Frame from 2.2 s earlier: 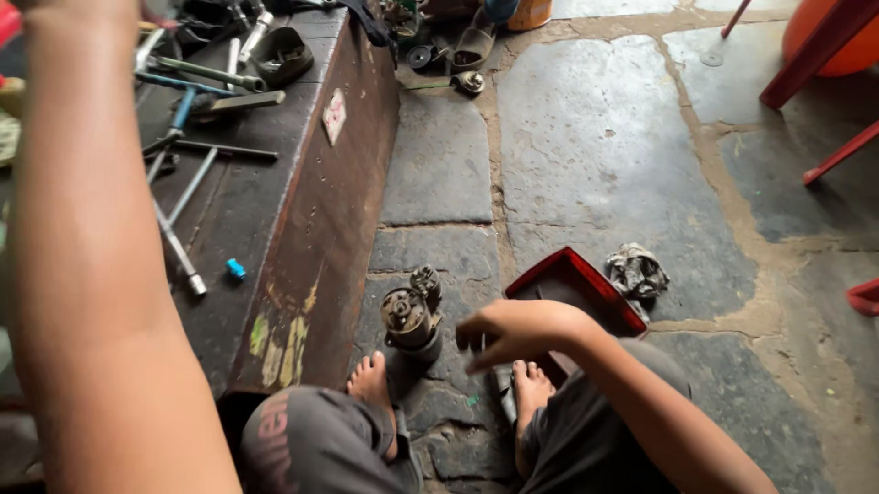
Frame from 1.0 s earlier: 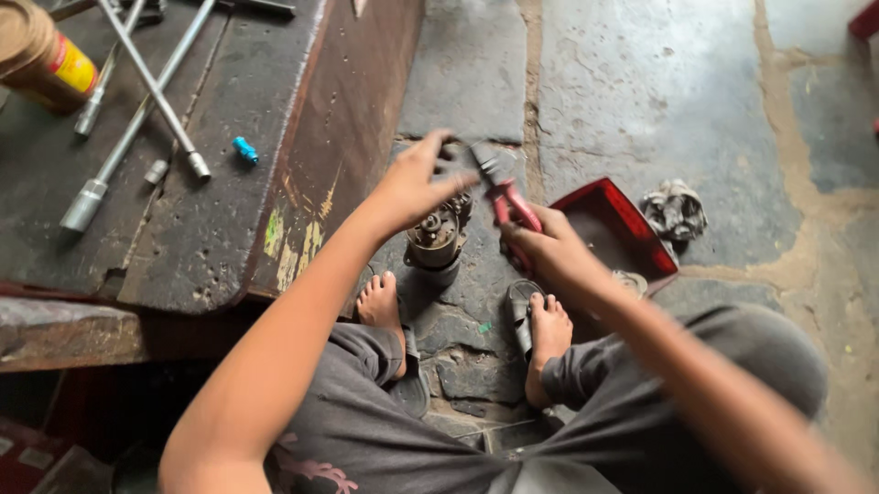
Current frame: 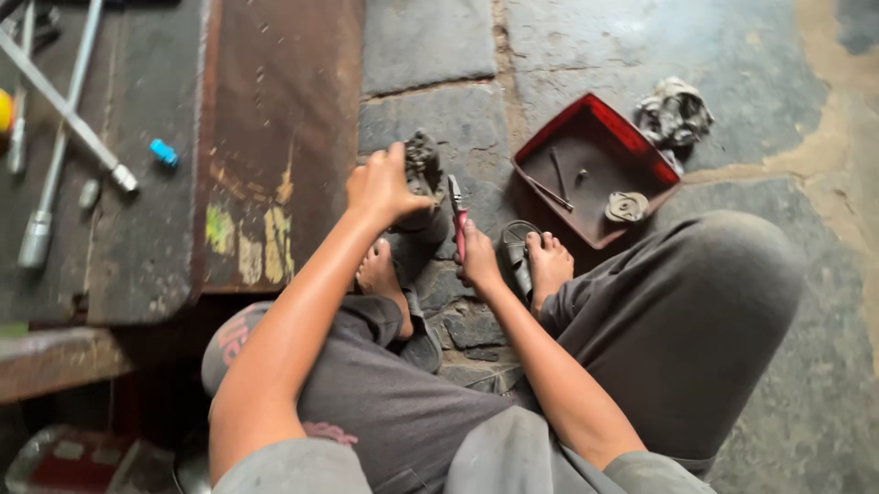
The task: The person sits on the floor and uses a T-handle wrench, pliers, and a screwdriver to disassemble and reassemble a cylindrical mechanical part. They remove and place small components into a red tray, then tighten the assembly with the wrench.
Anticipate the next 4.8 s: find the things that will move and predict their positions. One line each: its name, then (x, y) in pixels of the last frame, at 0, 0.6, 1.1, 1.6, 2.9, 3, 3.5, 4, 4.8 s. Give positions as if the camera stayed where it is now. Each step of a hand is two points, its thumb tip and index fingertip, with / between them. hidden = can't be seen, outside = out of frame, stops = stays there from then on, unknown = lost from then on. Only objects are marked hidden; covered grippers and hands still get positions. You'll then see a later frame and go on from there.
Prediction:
red-handled pliers: (459, 220) (474, 193) (475, 210) (465, 209) (461, 116) (454, 106) (466, 127) (522, 230) (196, 84)
starter motor assembly: (418, 178) (405, 155) (417, 186) (411, 179) (405, 175) (405, 176) (404, 179) (406, 176) (419, 169)
left hand: (432, 204)/(396, 157) (412, 179)/(376, 134) (419, 209)/(389, 161) (417, 198)/(384, 155) (401, 197)/(380, 141) (402, 199)/(383, 144) (423, 194)/(395, 145) (427, 199)/(394, 148) (437, 204)/(418, 145)
right hand: (468, 209)/(451, 233) (484, 207)/(465, 214) (477, 225)/(463, 233) (469, 219)/(452, 235) (421, 123)/(431, 128) (418, 124)/(429, 127) (488, 152)/(487, 133) (530, 247)/(546, 239) (249, 114)/(226, 53)

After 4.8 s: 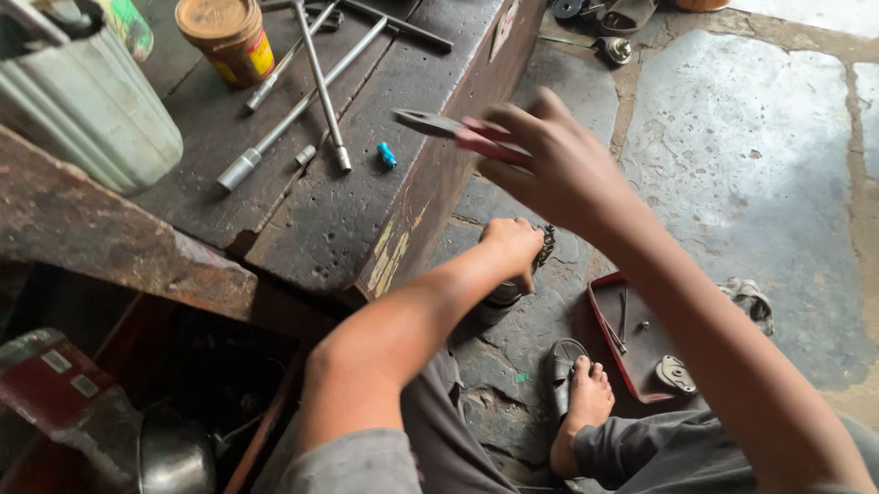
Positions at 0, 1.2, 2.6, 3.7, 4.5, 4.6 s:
red-handled pliers: (464, 134) (422, 127) stops
starter motor assembly: (529, 261) (543, 300) (514, 274) (519, 269) stops
cylindrical motor housing: hidden (622, 262) (635, 349) (646, 351) stops
left hand: (527, 296)/(529, 240) (627, 301)/(686, 184) (494, 299)/(491, 262) (503, 291)/(511, 252) (536, 227)/(542, 218) (528, 229)/(531, 220)
right hand: (483, 171)/(488, 122) (616, 313)/(634, 249) (650, 330)/(668, 337) (634, 356)/(665, 340) outside outside

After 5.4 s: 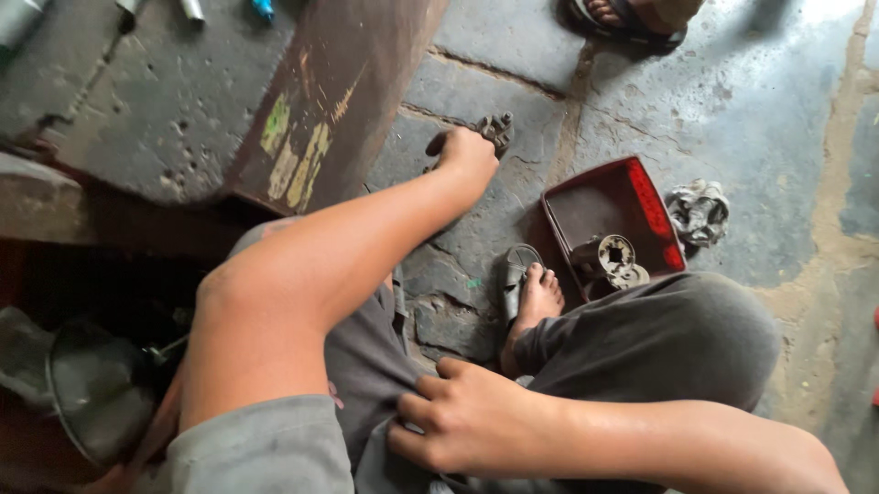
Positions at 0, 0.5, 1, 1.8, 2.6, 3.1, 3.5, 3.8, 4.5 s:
starter motor assembly: (485, 139) (470, 169) (471, 166) (472, 163) (474, 177) (447, 161) (422, 180) (414, 196) (436, 186)
left hand: (469, 175)/(470, 167) (458, 177)/(462, 161) (472, 185)/(461, 158) (470, 181)/(465, 154) (459, 190)/(463, 113) (411, 143)/(409, 85) (391, 106)/(402, 61) (383, 177)/(382, 140) (398, 196)/(413, 156)
right hand: (425, 445)/(414, 427) (505, 191)/(501, 148) (487, 159)/(483, 120) (491, 162)/(503, 129) (470, 163)/(488, 141) (421, 173)/(463, 125) (403, 195)/(429, 148) (404, 210)/(407, 157) (483, 151)/(473, 139)

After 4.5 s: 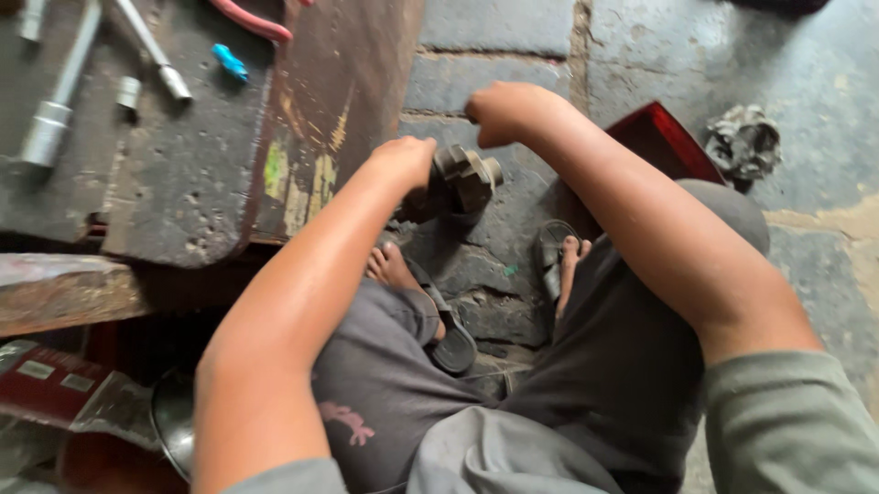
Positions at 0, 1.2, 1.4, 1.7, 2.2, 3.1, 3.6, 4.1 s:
starter motor assembly: (450, 182) (455, 179) (461, 176) (462, 175) (471, 172) (481, 170) (489, 166) (479, 163)
left hand: (417, 201)/(423, 158) (439, 193)/(427, 163) (451, 186)/(438, 159) (456, 179)/(442, 154) (465, 180)/(461, 144) (476, 191)/(479, 161) (478, 160)/(479, 144) (470, 173)/(466, 143)
right hand: (489, 137)/(477, 128) (472, 172)/(457, 138) (475, 173)/(469, 150) (476, 180)/(474, 158) (470, 138)/(463, 129) outside unknown

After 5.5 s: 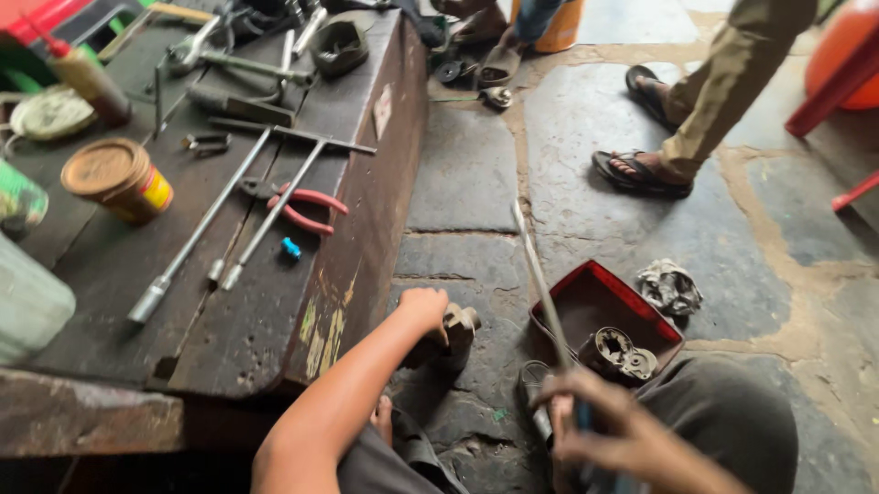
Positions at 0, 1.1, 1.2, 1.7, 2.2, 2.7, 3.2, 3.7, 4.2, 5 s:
blue T-handle wrench: (547, 309) (498, 240) (495, 251) (544, 274) (545, 274) (546, 279) (535, 287) (539, 292) (546, 295) (543, 298)
left hand: (442, 345)/(435, 304) (452, 348)/(432, 308) (453, 346)/(433, 308) (442, 347)/(440, 313) (447, 355)/(448, 282) (449, 350)/(451, 279) (457, 355)/(442, 278) (450, 352)/(454, 279) (448, 357)/(464, 291) (442, 366)/(434, 325)
right hand: (549, 404)/(534, 388) (557, 367)/(540, 332) (554, 367)/(540, 341) (586, 243)/(589, 254) (608, 226)/(618, 247) (607, 229)/(619, 250) (600, 225)/(607, 252) (615, 240)/(615, 255) (634, 251)/(623, 267) (635, 280)/(620, 263)

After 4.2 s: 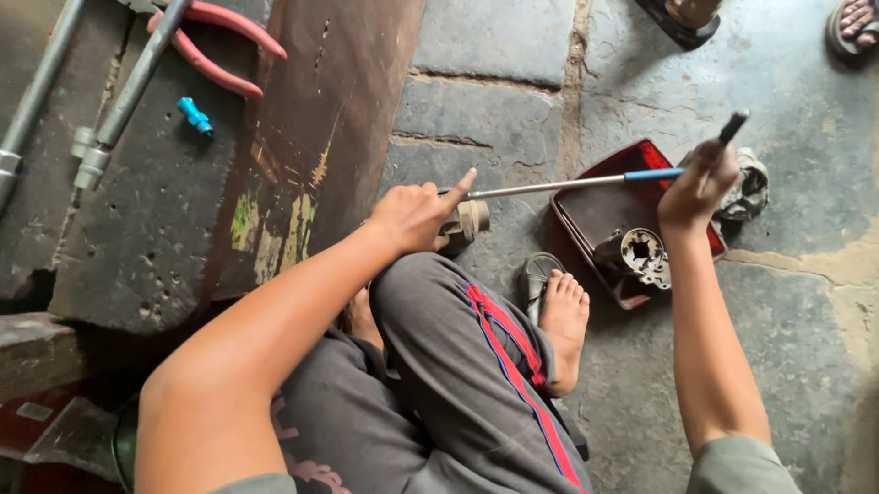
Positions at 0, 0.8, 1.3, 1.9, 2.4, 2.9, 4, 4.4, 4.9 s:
left hand: (444, 241)/(472, 166) (435, 250)/(432, 200) (432, 247)/(435, 194) (428, 238)/(432, 189) (432, 243)/(432, 201) (433, 242)/(433, 195) (435, 243)/(432, 186) stops
right hand: (720, 141)/(691, 157) (699, 176)/(688, 150) (693, 189)/(691, 141) (716, 169)/(707, 146) (877, 121)/(757, 146) outside/(728, 64) (677, 133)/(674, 119) (690, 136)/(672, 141) (666, 145)/(667, 158)

